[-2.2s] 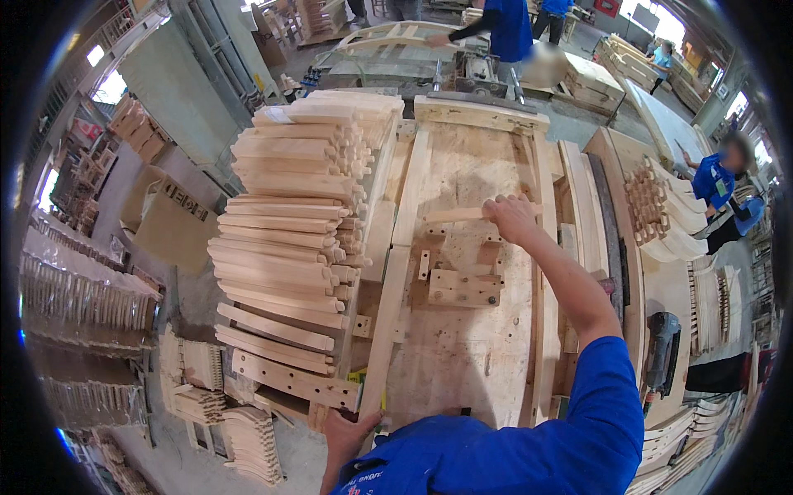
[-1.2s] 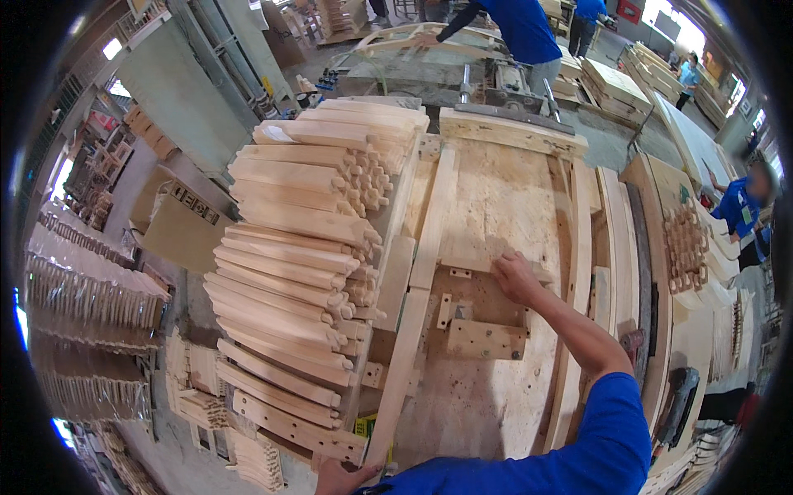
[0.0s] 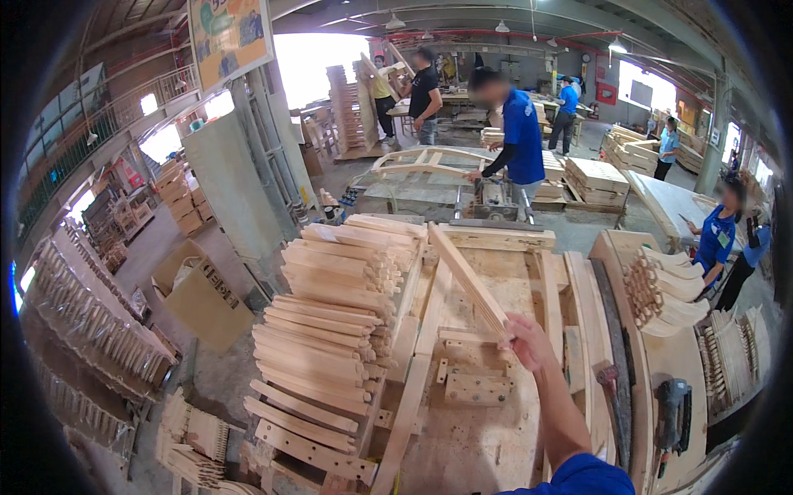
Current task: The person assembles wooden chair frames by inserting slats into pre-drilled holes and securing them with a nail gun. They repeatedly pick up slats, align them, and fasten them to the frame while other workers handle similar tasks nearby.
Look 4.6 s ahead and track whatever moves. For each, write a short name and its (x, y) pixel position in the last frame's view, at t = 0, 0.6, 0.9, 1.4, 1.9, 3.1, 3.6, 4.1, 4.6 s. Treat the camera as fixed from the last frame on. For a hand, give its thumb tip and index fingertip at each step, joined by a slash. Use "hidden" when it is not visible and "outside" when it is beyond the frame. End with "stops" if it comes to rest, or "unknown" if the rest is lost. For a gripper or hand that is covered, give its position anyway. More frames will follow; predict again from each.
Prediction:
thick wooden crosspiece: (470, 282) (503, 383) (498, 408) (488, 366) (479, 363) (486, 363) stops
curved wooden slat: (302, 407) (302, 407) (302, 407) (302, 407) (302, 407) (302, 407) (311, 398) (400, 427) (423, 421)
left hand: outside (493, 399)/(484, 379) (504, 408)/(503, 389) (510, 377)/(514, 353) (496, 374)/(503, 351) (493, 406)/(494, 386) (411, 467)/(407, 452) (378, 406)/(384, 408) (414, 416)/(415, 410)
right hand: (505, 324)/(497, 314) (491, 431)/(507, 398) (534, 406)/(526, 383) (522, 382)/(520, 352) (513, 373)/(509, 347) (446, 391)/(441, 378) (363, 413)/(364, 409) (466, 445)/(457, 447) (475, 447)/(465, 444)

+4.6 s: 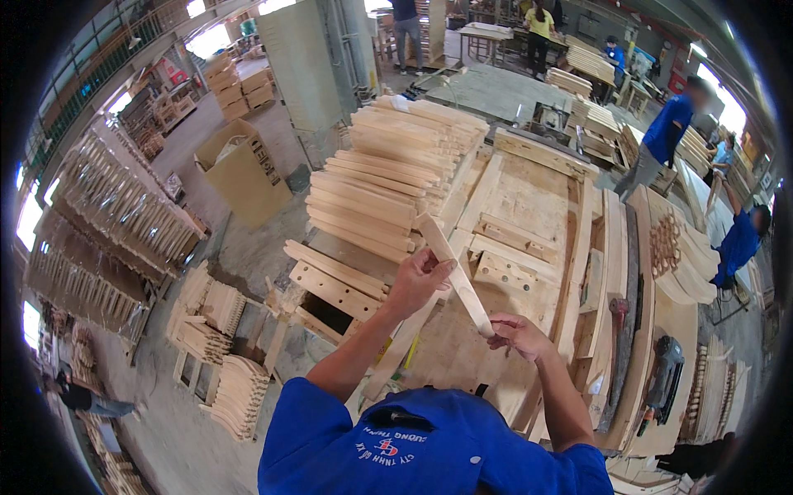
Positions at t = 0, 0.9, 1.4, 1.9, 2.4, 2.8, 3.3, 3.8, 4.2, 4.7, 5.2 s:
curved wooden slat: (457, 276) (491, 306) (461, 357) (461, 356) (456, 358) (473, 364) (482, 366) (479, 376) stops
long wooden side rail: (411, 324) (411, 324) (418, 313) (420, 311) (414, 313) (433, 284) stops
long wooden side rail: (569, 322) (569, 322) (569, 322) (569, 322) (569, 322) (569, 322) (569, 322) (536, 360) stops
left hand: (453, 264)/(452, 263) (446, 285)/(445, 281) (430, 311)/(413, 298) (428, 309)/(416, 291) (425, 310)/(413, 298) (467, 374)/(483, 352) (464, 370)/(485, 357) (465, 380)/(485, 365) stops
right hand: (492, 326)/(482, 323) (510, 344)/(508, 334) (490, 380)/(494, 364) (490, 381)/(493, 363) (487, 382)/(489, 365) (474, 376)/(479, 363) (525, 411)/(542, 402) (509, 442)/(530, 441) (506, 439)/(523, 442) (507, 450)/(525, 452) (514, 440)/(532, 444)

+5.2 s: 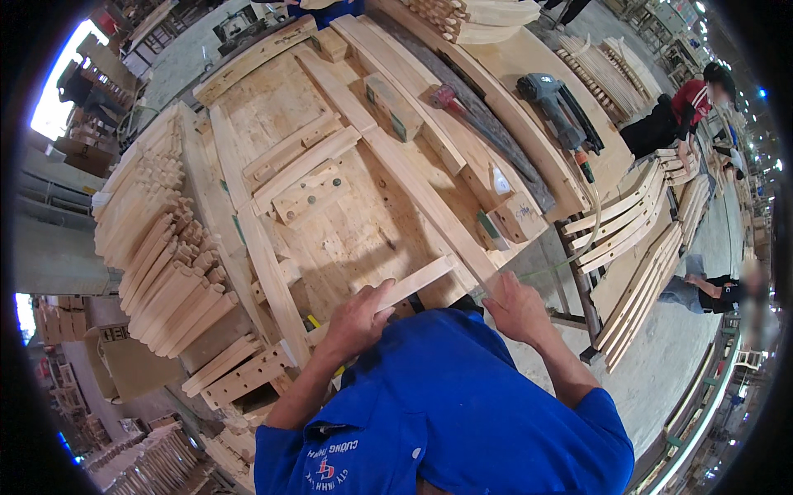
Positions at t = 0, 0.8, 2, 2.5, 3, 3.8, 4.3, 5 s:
curved wooden slat: (393, 293) (390, 291) (384, 297) (384, 297) (384, 297) (384, 297) (384, 297) (365, 249)
long wooden side rail: (431, 208) (431, 206) (426, 201) (425, 196) (427, 192) (427, 195) (428, 196) (433, 200)
left hand: (389, 311)/(389, 281) (389, 307)/(386, 277) (344, 148)/(324, 138) (347, 155)/(327, 141) (347, 153)/(327, 140) (346, 153)/(324, 141) (354, 173)/(333, 155) (382, 249)/(365, 232)
right hand: (486, 302)/(505, 285) (478, 298)/(498, 282) (484, 301)/(500, 280) (484, 298)/(500, 276) (485, 296)/(502, 275) (486, 295)/(502, 272) (487, 299)/(502, 272) (488, 293)/(497, 264)

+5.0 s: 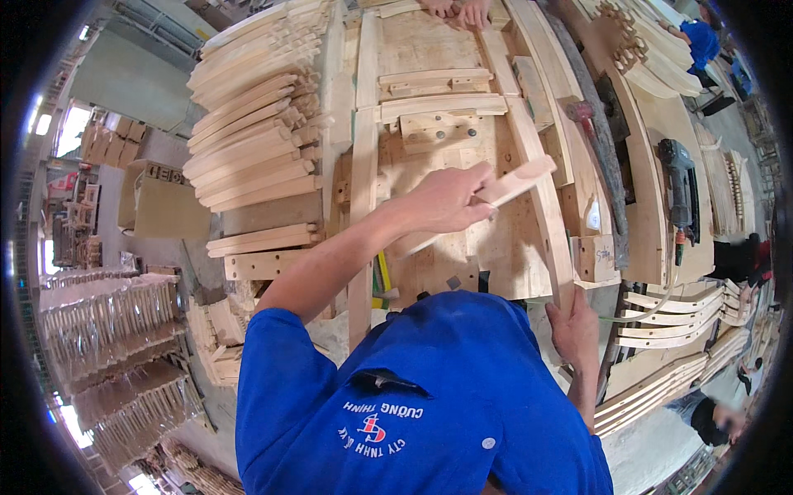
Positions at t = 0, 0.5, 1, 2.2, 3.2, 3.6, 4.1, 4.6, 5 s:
curved wooden slat: (477, 204) (466, 233) (458, 242) (472, 235) (437, 225) (444, 254) (443, 259) (453, 258) (458, 253)
long wooden side rail: (544, 198) (543, 197) (541, 191) (526, 186) (515, 181) (535, 199) (534, 191) (540, 199) (542, 201)
left hand: (489, 213)/(479, 190) (486, 245)/(482, 222) (485, 247)/(491, 230) (516, 246)/(511, 239) (508, 238)/(501, 231) (507, 243)/(493, 254) (498, 248)/(487, 258) (486, 246)/(472, 255) (486, 239)/(470, 250)
right hand: (550, 307)/(570, 287) (551, 306)/(569, 284) (552, 305)/(569, 285) (521, 237)/(520, 213) (518, 236)/(510, 219) (519, 245)/(520, 244) (511, 246)/(511, 239) (554, 307)/(567, 298) (548, 308)/(565, 296)

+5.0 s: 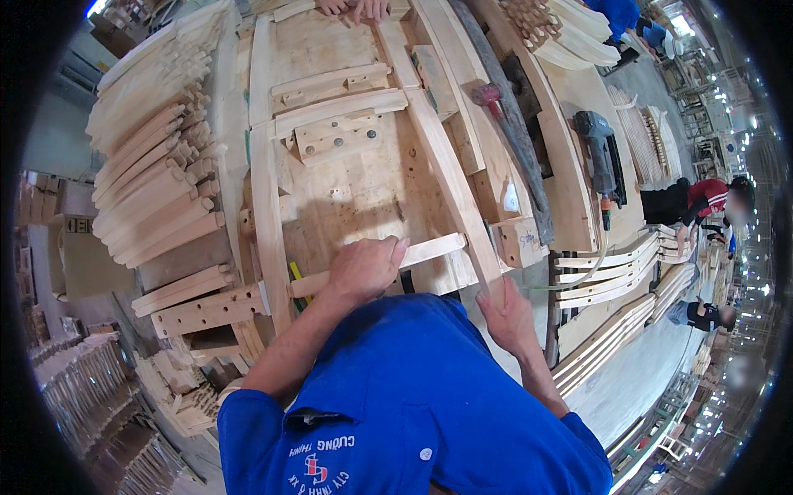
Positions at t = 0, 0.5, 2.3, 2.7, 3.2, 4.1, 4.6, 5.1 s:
long wooden side rail: (457, 192) (455, 191) (447, 190) (447, 183) (449, 181) (442, 185) (441, 188) (449, 188)
left hand: (404, 243)/(389, 255) (404, 244)/(389, 258) (365, 94)/(354, 98) (356, 101)/(341, 101) (347, 101)/(331, 100) (339, 100)/(326, 104) (339, 100)/(321, 99) (372, 111)/(348, 97)
right hand: (482, 297)/(496, 281) (480, 300)/(495, 281) (477, 313)/(495, 293) (481, 311)/(497, 292) (481, 305)/(496, 286) (476, 309)/(493, 290) (473, 309)/(491, 293) (478, 317)/(498, 300)

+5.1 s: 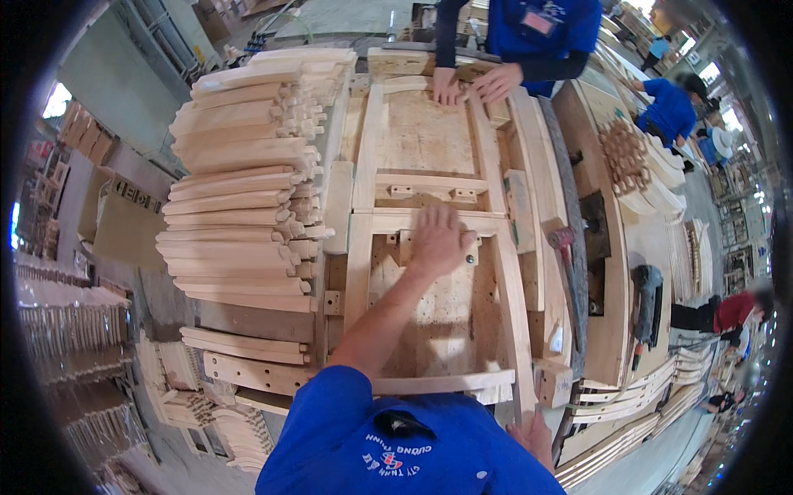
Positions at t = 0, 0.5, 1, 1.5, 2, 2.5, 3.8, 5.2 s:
thick wooden crosspiece: (434, 224) (432, 208) (447, 205) (442, 222) (448, 221) (451, 224) (458, 246) (458, 246)
curved wooden slat: (436, 384) (436, 384) (436, 384) (436, 384) (436, 384) (436, 384) (438, 366) (436, 369)
long wooden side rail: (515, 316) (520, 323) (511, 326) (509, 327) (510, 321) (508, 337) stops
red-headed mallet: (570, 275) (570, 275) (570, 275) (570, 275) (570, 275) (570, 275) (574, 437) (599, 458)
left hand: (470, 231)/(451, 207) (464, 225)/(457, 212) (450, 216)/(447, 212) (454, 211)/(441, 207) (452, 208)/(439, 202) (444, 225)/(432, 213) (458, 362)/(452, 353) (454, 367)/(449, 358)
right hand: (508, 429)/(527, 417) (508, 438)/(516, 435) (500, 447)/(519, 434) (497, 423)/(509, 417) (500, 420)/(515, 410) (532, 432)/(533, 420) (582, 426)/(567, 428) (615, 444)/(603, 450)

